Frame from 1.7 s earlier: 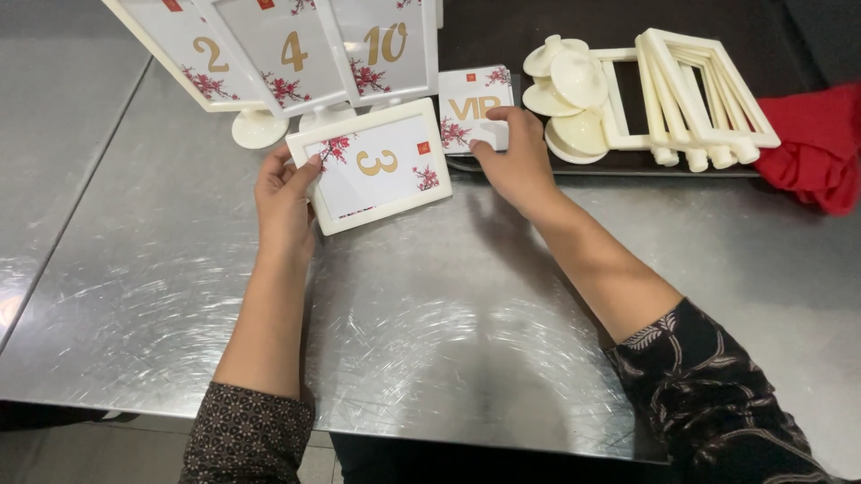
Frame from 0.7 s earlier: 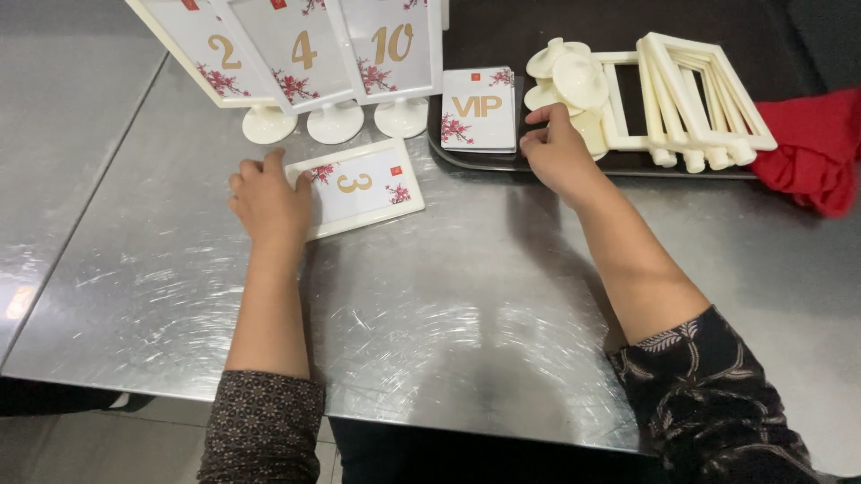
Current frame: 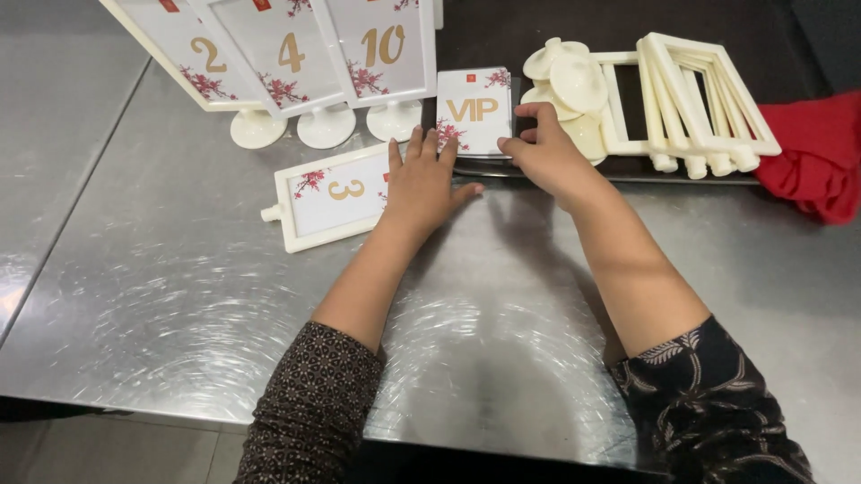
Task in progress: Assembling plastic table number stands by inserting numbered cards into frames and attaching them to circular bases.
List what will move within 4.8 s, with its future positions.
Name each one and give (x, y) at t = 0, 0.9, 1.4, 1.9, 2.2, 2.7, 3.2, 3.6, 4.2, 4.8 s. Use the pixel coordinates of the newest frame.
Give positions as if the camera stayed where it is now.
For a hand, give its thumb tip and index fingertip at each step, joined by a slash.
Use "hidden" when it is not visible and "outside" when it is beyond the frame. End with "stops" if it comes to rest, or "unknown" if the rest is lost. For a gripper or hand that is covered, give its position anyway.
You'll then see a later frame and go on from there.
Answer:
stack of cards with VIP card: (474, 112) (472, 92) (470, 94) (471, 92) (469, 93) (470, 92) (478, 96) (485, 103) (507, 152) (517, 178)
left hand: (477, 189)/(455, 142) (478, 182)/(452, 135) (477, 179)/(453, 136) (484, 181)/(453, 136) (485, 181)/(453, 137) (486, 181)/(453, 137) (486, 182)/(454, 135) (473, 157)/(443, 125) (482, 147)/(477, 121) (495, 172)/(487, 137)
right hand: (503, 143)/(523, 116) (479, 113)/(494, 110) (487, 100)/(505, 108) (499, 106)/(492, 102) (494, 111)/(494, 103) (497, 110)/(495, 98) (509, 102)/(519, 92) (513, 135)/(523, 98) (527, 184)/(547, 149) (524, 187)/(536, 148)

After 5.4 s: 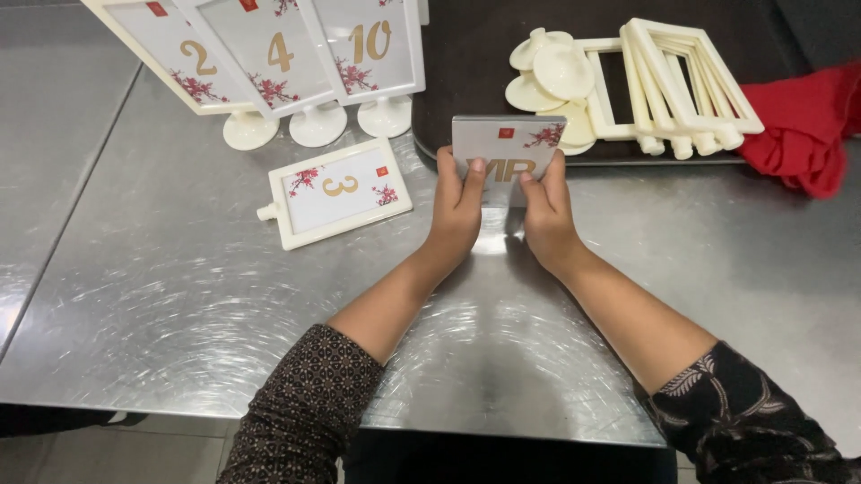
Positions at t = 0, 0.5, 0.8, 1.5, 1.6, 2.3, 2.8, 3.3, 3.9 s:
stack of cards with VIP card: (506, 161) (501, 119) (480, 95) (476, 146) (476, 151) (500, 132) (470, 120) (496, 56) (477, 91)
left hand: (480, 159)/(478, 144) (435, 136)/(428, 128) (415, 119)/(406, 101) (446, 141)/(446, 132) (448, 146)/(450, 137) (486, 152)/(489, 154) (465, 120)/(471, 120) (422, 123)/(413, 110) (484, 164)/(472, 133)
right hand: (522, 179)/(522, 139) (540, 130)/(546, 114) (517, 101)/(517, 84) (514, 109)/(530, 45) (507, 135)/(480, 82) (557, 96)/(561, 39) (506, 132)/(510, 124) (525, 59)/(528, 69) (503, 88)/(514, 87)

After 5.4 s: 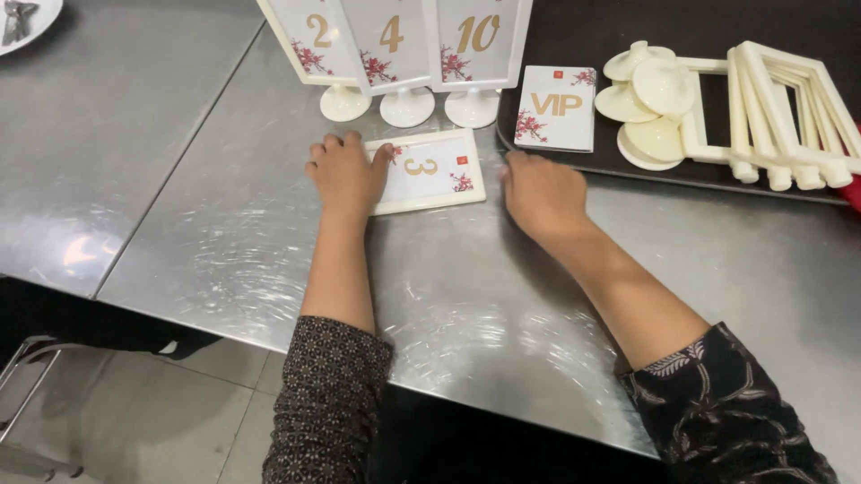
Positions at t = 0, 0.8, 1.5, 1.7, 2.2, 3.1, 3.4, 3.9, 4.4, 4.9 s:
cream plastic sign frame: (416, 172) (474, 148) (487, 148) (485, 147) (489, 147) (500, 145) (498, 137) (474, 134) (427, 87) (420, 71)
number 3 card: (420, 169) (478, 150) (497, 147) (501, 146) (503, 144) (527, 135) (530, 123) (574, 99) (611, 92) (552, 91)
left hand: (392, 148)/(361, 140) (433, 129)/(417, 116) (446, 154)/(436, 157) (450, 153)/(440, 155) (446, 155)/(441, 148) (450, 153)/(442, 149) (446, 147)/(440, 145) (404, 123)/(413, 132) (337, 106)/(364, 119) (334, 96)/(361, 113)
right hand: (512, 174)/(515, 173) (549, 161)/(537, 152) (571, 158)/(566, 149) (574, 155)/(567, 150) (577, 152)/(570, 148) (581, 134)/(579, 133) (579, 138)/(576, 133) (624, 118)/(620, 115) (676, 62)/(670, 51) (601, 51)/(618, 9)

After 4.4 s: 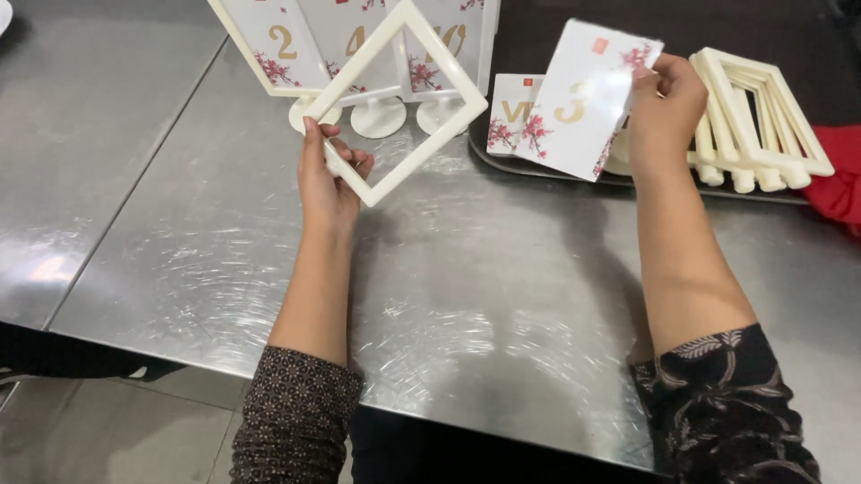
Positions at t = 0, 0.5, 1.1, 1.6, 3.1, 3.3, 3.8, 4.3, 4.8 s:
cream plastic sign frame: (396, 101) (392, 92) (403, 98) (404, 104) (391, 101) (392, 102) (433, 125) (493, 154) (537, 161)
number 3 card: (583, 101) (525, 100) (523, 109) stops
left hand: (305, 121)/(335, 133) (301, 110)/(330, 127) (313, 109)/(340, 128) (317, 111)/(342, 131) (304, 110)/(332, 129) (305, 111)/(331, 129) (355, 120)/(376, 139) (418, 141)/(435, 149) (473, 208)/(468, 214)
right hand: (645, 70)/(638, 59) (572, 59)/(587, 18) (565, 83)/(559, 67) (544, 88)/(539, 73) (490, 103)/(529, 67) (541, 70)/(564, 48) (555, 82)/(539, 79) (566, 133)/(547, 135) (617, 124)/(612, 115)

